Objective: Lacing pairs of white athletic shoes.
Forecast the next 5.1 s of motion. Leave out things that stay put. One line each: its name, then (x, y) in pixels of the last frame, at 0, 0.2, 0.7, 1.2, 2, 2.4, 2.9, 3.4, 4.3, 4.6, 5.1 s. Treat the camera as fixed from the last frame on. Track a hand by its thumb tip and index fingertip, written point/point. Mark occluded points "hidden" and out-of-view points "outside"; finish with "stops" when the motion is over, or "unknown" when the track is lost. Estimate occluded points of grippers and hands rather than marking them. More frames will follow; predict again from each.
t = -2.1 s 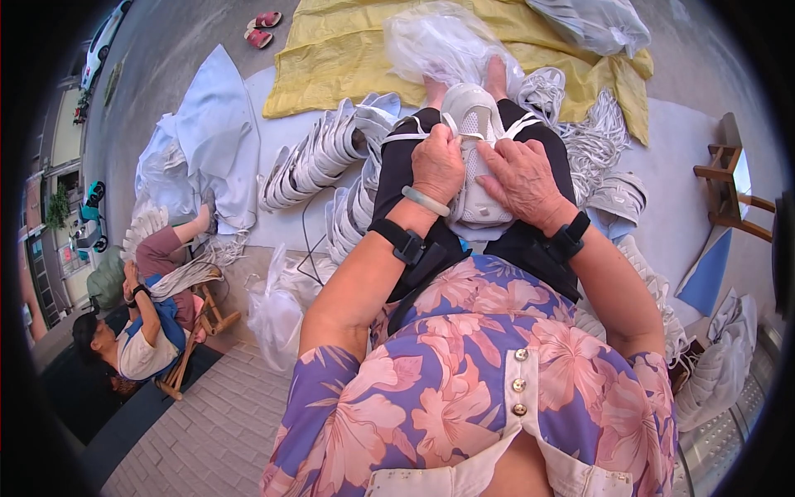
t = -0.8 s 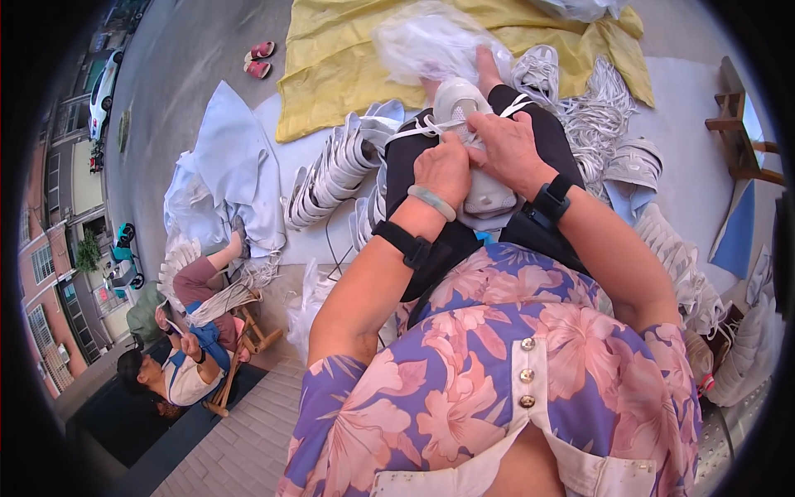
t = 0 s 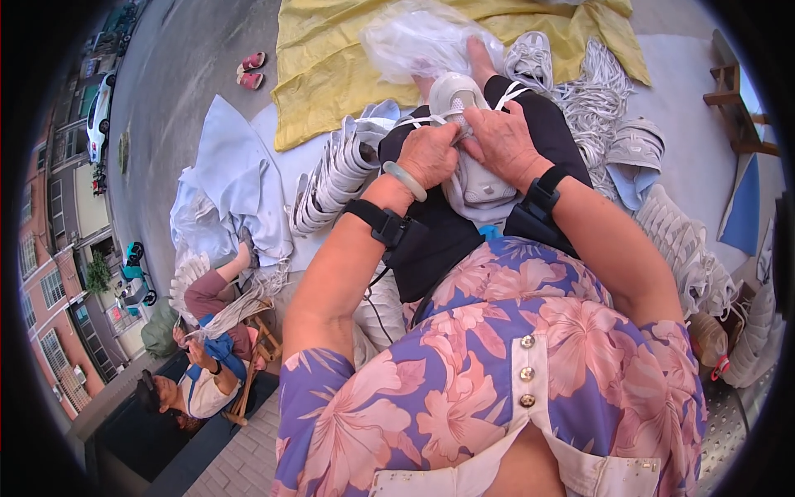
white shoelace: (447, 118) (446, 118) (450, 125) (449, 124) (449, 124) (465, 145) (471, 136) (480, 132) (464, 138) (464, 138) (476, 131)
left hand: (452, 146)/(457, 135) (448, 150)/(455, 140) (448, 146)/(462, 144) (447, 144)/(461, 137) (452, 141)/(460, 133) (457, 144)/(447, 127) (456, 140)/(448, 132) (460, 145)/(448, 141) (446, 143)/(440, 141) (444, 143)/(443, 134) (475, 134)/(428, 99)
right hand: (469, 139)/(472, 122) (467, 141)/(468, 123) (467, 143)/(465, 140) (463, 147)/(466, 145) (468, 154)/(469, 153) (552, 232)/(566, 233) (521, 194)/(522, 205) (678, 271)/(681, 280) (543, 189)/(545, 189) (580, 223)/(581, 220) (483, 165)/(477, 113)

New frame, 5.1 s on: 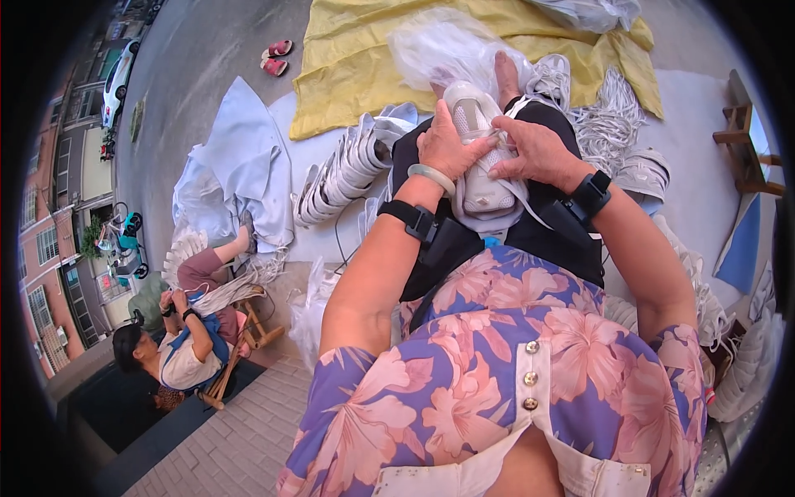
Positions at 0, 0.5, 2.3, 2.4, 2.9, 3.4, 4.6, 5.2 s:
white shoelace: (493, 139) (502, 133) (453, 151) (444, 154) (454, 162) (489, 138) (451, 152) (486, 166)
left hand: (492, 142)/(450, 104) (497, 150)/(454, 94) (233, 254)/(237, 259) (209, 255)/(214, 258) (393, 132)/(397, 136) (476, 160)/(463, 122) (528, 183)/(504, 110) (531, 258)/(533, 251)
right hand: (495, 172)/(496, 122) (514, 153)/(516, 143) (532, 148)/(534, 146) (535, 148)/(538, 151) (492, 150)/(492, 160) (484, 152)/(462, 171) (515, 184)/(505, 173) unknown

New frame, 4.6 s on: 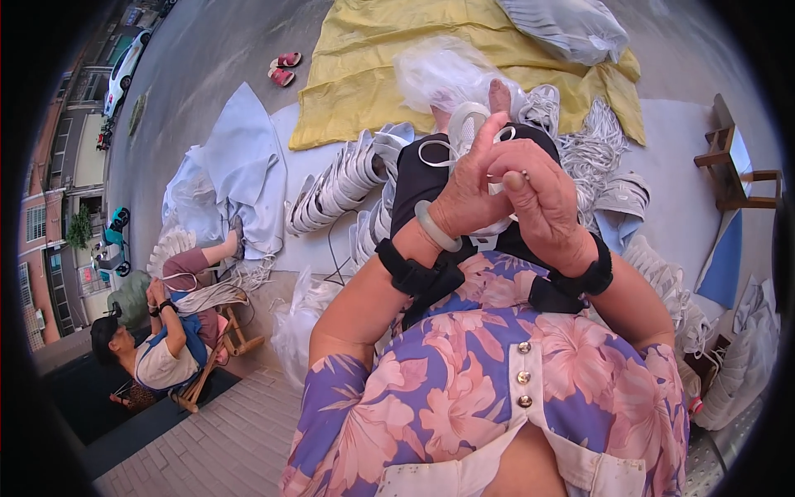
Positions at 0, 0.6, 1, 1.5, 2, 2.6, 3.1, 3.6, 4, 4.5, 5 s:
white shoelace: (457, 149) (481, 174) (488, 165) (481, 151) (485, 150) (474, 158) (469, 155) (474, 155) (476, 171) (478, 169) (477, 157)
left hand: (520, 183)/(501, 119) (521, 255)/(523, 249) (511, 238)/(503, 244) (514, 243)/(507, 244) (516, 242)/(505, 243) (514, 249)/(509, 248) (514, 252)/(500, 251) (516, 251)/(501, 251) (513, 252)/(500, 250) (513, 250)/(503, 247) (519, 238)/(513, 246)

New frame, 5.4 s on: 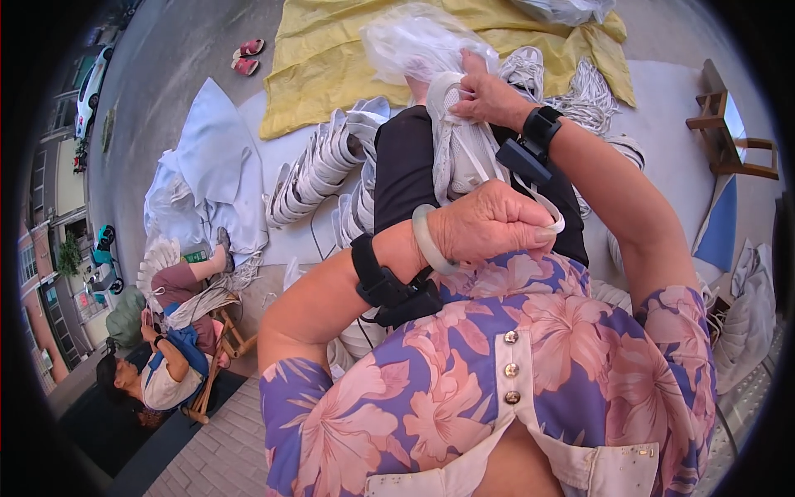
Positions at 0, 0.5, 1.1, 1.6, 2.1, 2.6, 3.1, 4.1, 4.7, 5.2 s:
white shoelace: (462, 129) (465, 122) (462, 121) (469, 120) (476, 121) (469, 129) (470, 128) (474, 129) (455, 131) (471, 129)
left hand: (547, 236)/(545, 249) (542, 244)/(535, 256) (550, 227)/(545, 237) (554, 248)/(554, 242) (552, 232)/(560, 225) (343, 198)/(346, 189) (433, 152)/(436, 141) (345, 180)/(346, 181) (189, 255)/(188, 254) (274, 204)/(279, 223)
right hand: (457, 111)/(464, 102) (478, 122)/(482, 117) (460, 107)/(478, 107) (489, 124)/(497, 125) (487, 166)/(483, 158) (611, 178)/(610, 182) (515, 150)/(503, 128) (598, 177)/(600, 166) (747, 259)/(753, 247) (664, 198)/(658, 207)

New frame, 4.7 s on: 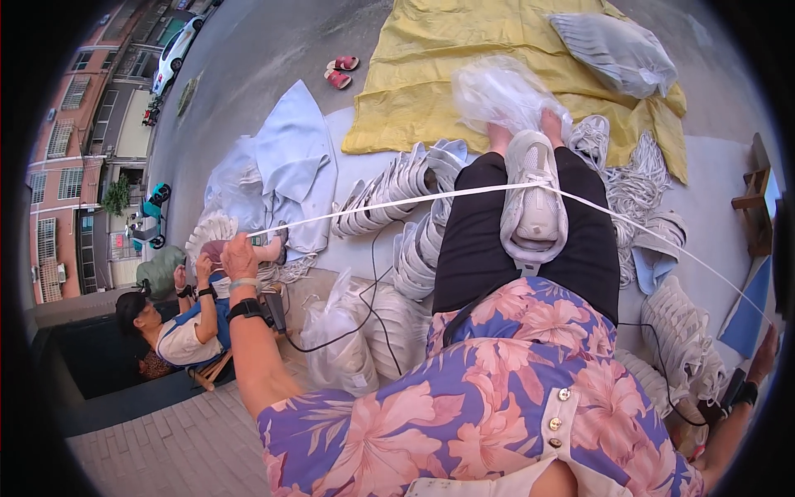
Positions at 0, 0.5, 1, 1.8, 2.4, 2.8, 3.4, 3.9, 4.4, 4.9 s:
left hand: (257, 225)/(256, 223) (355, 205)/(354, 223) (551, 215)/(545, 222) (506, 178)/(508, 187) (510, 185)/(509, 191) (519, 173)/(515, 174) (520, 170)/(516, 168) (531, 182)/(510, 166) (523, 195)/(522, 188) (521, 191)/(528, 180)

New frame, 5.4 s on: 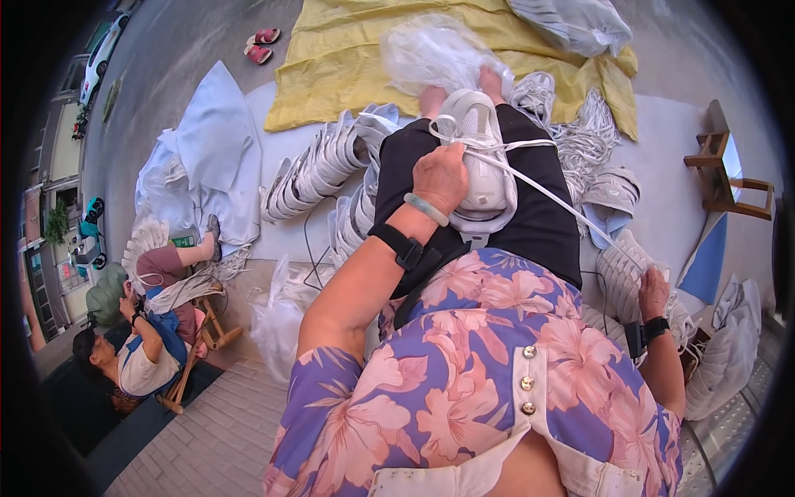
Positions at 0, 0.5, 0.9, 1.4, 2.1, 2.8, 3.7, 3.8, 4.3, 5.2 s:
white shoelace: (482, 150) (476, 145) (476, 146) (471, 144) (478, 145) (506, 143) (505, 147) (505, 142) (503, 150) (478, 148)
left hand: (458, 162)/(458, 155) (440, 136)/(443, 125) (436, 145)/(431, 143) (437, 134)/(438, 138) (452, 151)/(446, 143) (491, 157)/(491, 152) (484, 151)/(484, 144) (481, 147)/(481, 140) (482, 154)/(483, 144) (291, 219)/(283, 211)
right hand: (640, 272)/(644, 274) (577, 216)/(577, 201) (525, 193)/(522, 173) (513, 177)/(514, 171) (603, 224)/(599, 213) (496, 179)/(506, 151) (503, 190)/(510, 182) (506, 183)/(512, 174) (502, 189)/(506, 184) (515, 161)/(520, 156)

